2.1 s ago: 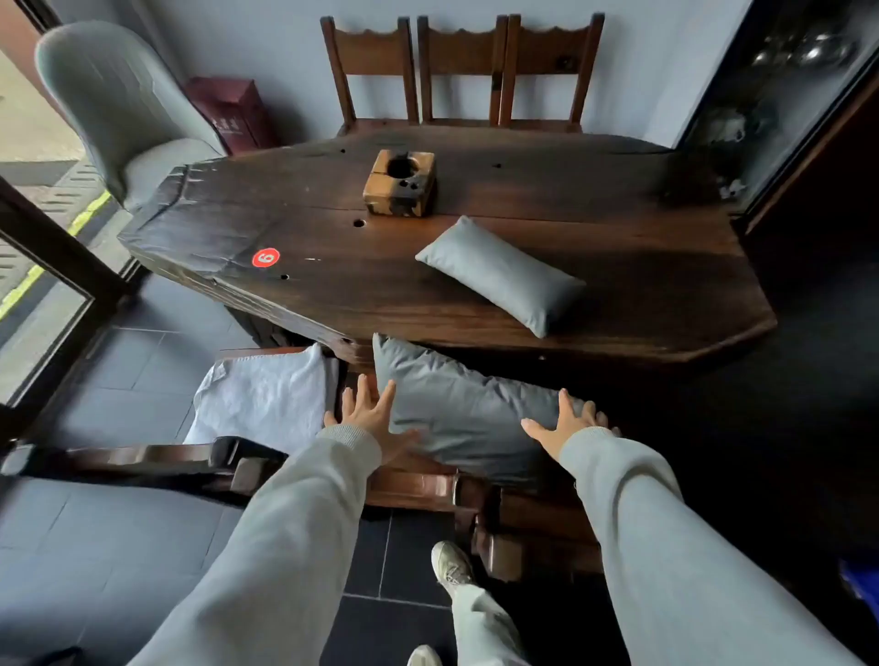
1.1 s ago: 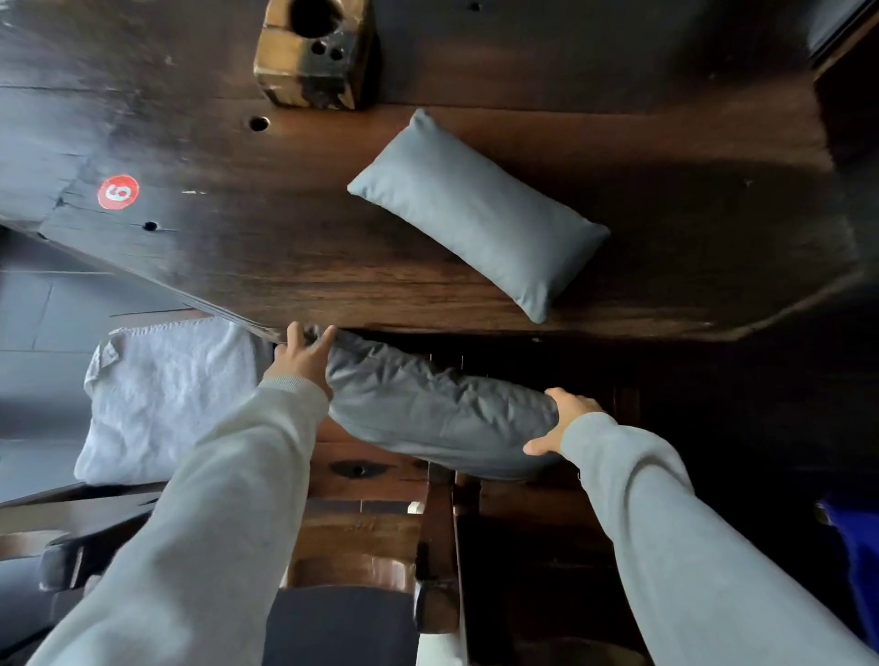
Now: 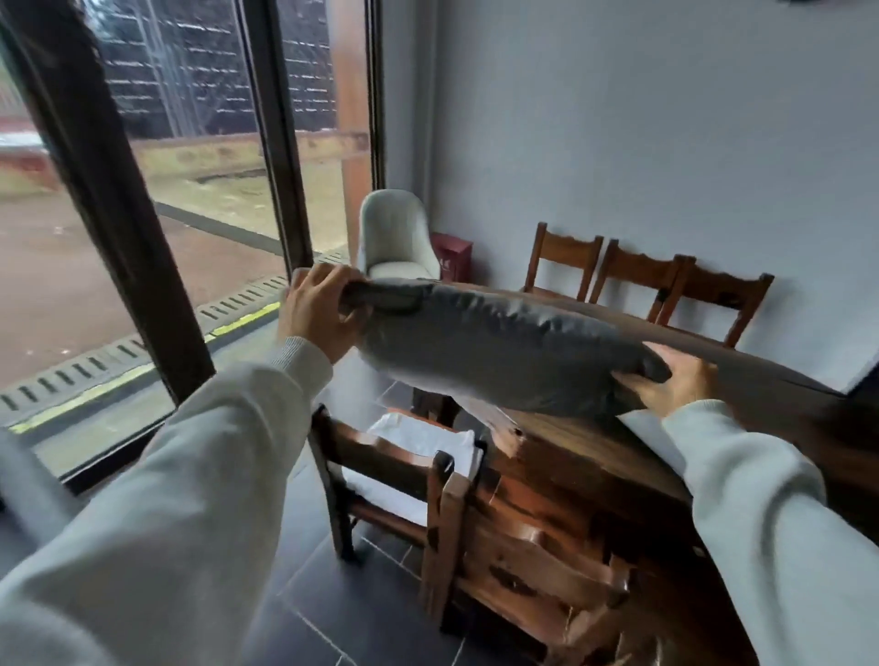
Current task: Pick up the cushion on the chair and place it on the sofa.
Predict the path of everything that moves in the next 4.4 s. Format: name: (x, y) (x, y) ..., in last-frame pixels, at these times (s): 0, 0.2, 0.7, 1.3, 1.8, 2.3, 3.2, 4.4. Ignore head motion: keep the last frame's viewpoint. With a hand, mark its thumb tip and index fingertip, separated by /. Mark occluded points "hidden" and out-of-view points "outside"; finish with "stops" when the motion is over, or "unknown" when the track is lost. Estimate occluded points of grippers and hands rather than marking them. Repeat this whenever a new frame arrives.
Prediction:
large grey cushion: (501, 350) (355, 335) outside outside outside outside outside outside
left hand: (361, 312)/(355, 286) (158, 308)/(68, 225) outside outside outside outside outside outside
right hand: (615, 377)/(619, 362) (516, 288)/(540, 303) outside outside outside outside outside outside

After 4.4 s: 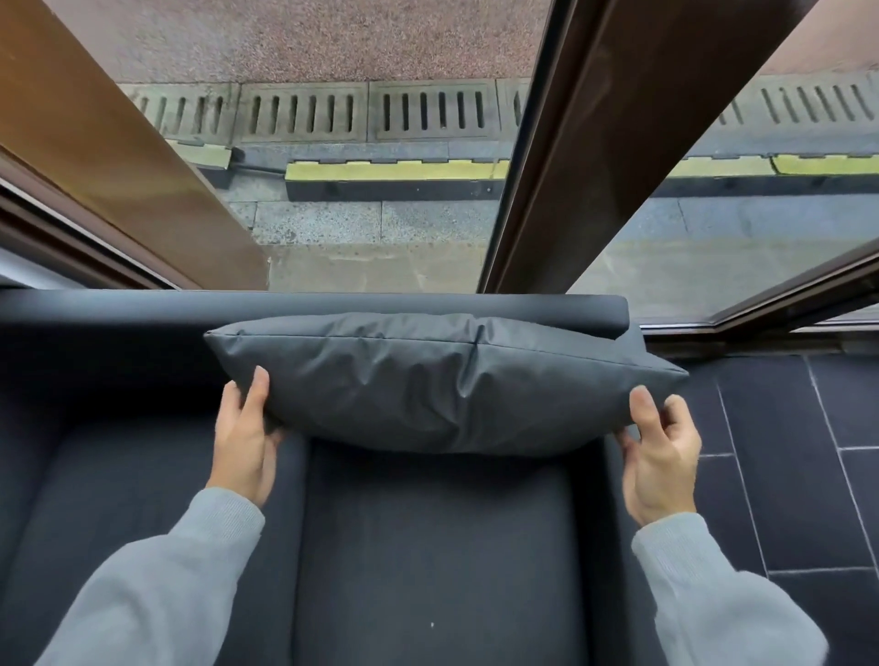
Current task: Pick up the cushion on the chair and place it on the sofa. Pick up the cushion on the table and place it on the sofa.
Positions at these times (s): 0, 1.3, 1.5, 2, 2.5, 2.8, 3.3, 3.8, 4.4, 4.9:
left hand: (267, 373)/(276, 374) (347, 422)/(322, 356) (347, 483)/(310, 391) unknown
right hand: (634, 387)/(649, 425) (592, 356)/(636, 306) (635, 409)/(696, 326) unknown

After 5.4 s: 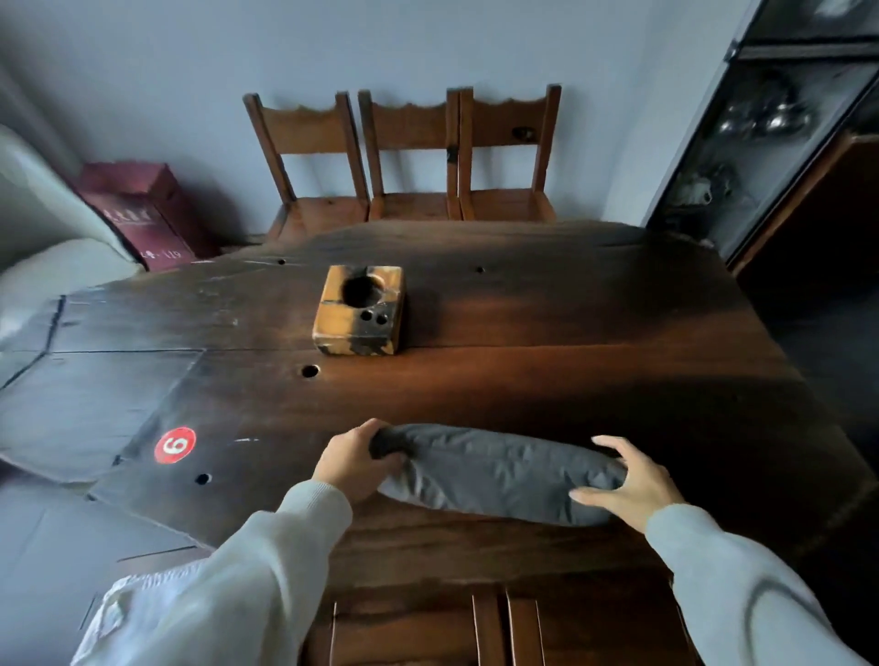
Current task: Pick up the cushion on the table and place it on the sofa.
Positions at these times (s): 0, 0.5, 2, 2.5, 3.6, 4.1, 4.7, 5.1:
small oblong grey cushion: (494, 474) outside hidden hidden outside hidden hidden hidden
left hand: (402, 459)/(390, 439) outside unknown
right hand: (571, 504)/(588, 450) (54, 565)/(170, 531) unknown

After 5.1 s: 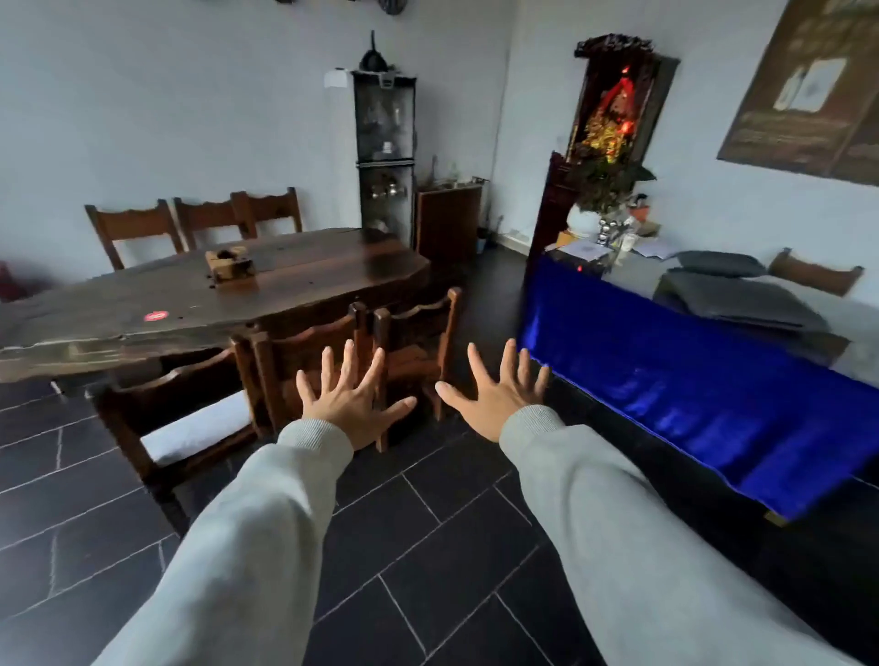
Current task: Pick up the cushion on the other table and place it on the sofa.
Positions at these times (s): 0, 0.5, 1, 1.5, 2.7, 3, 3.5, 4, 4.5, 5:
large grey cushion: (742, 299) (742, 299) (742, 299) (742, 299) (742, 299) (735, 303) (722, 290) (661, 301) (678, 418) (594, 489)
left hand: (414, 398)/(381, 347) (627, 322)/(605, 289) (704, 304)/(685, 279) (749, 280)/(726, 265) (713, 285)/(688, 278) (712, 283)/(677, 279) (698, 276)/(665, 272) (658, 302)/(630, 303) (732, 446)/(768, 512) (669, 535)/(726, 640)
right hand: (442, 381)/(474, 342) (677, 327)/(724, 314) (744, 314)/(789, 310) (797, 280)/(829, 281) (764, 287)/(786, 290) (762, 285)/(787, 291) (741, 272)/(758, 274) (656, 276)/(647, 269) (643, 360)/(599, 342) (541, 418)/(491, 398)

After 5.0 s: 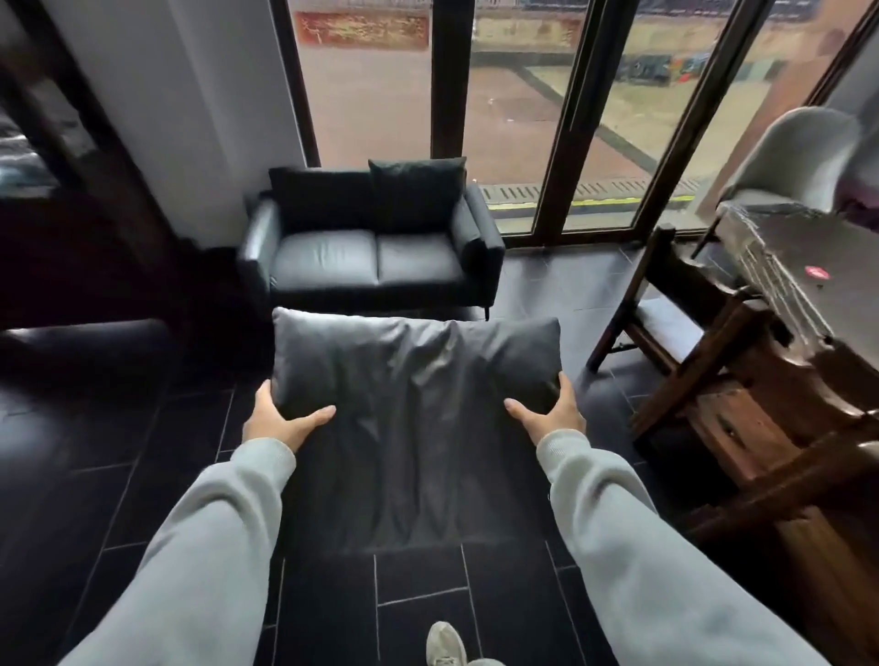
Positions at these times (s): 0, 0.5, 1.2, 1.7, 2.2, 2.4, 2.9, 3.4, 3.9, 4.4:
large grey cushion: (416, 428) (386, 302) (360, 197) (343, 158) (319, 157) (315, 170) (317, 180) (319, 179) (314, 169) (314, 169)
left hand: (334, 407)/(271, 380) (325, 291)/(278, 282) (316, 188)/(283, 184) (304, 152)/(277, 147) (285, 163)/(270, 158) (283, 181)/(271, 174) (292, 180)/(274, 181) (293, 180)/(273, 182) (316, 170)/(309, 165) (387, 137)/(390, 125)
right hand: (508, 401)/(559, 375) (447, 276)/(486, 261) (404, 184)/(435, 178) (380, 146)/(405, 153) (355, 160)/(367, 162) (351, 173)/(364, 174) (346, 181)/(361, 180) (348, 181)/(366, 185) (337, 164)/(352, 159) (401, 139)/(426, 133)

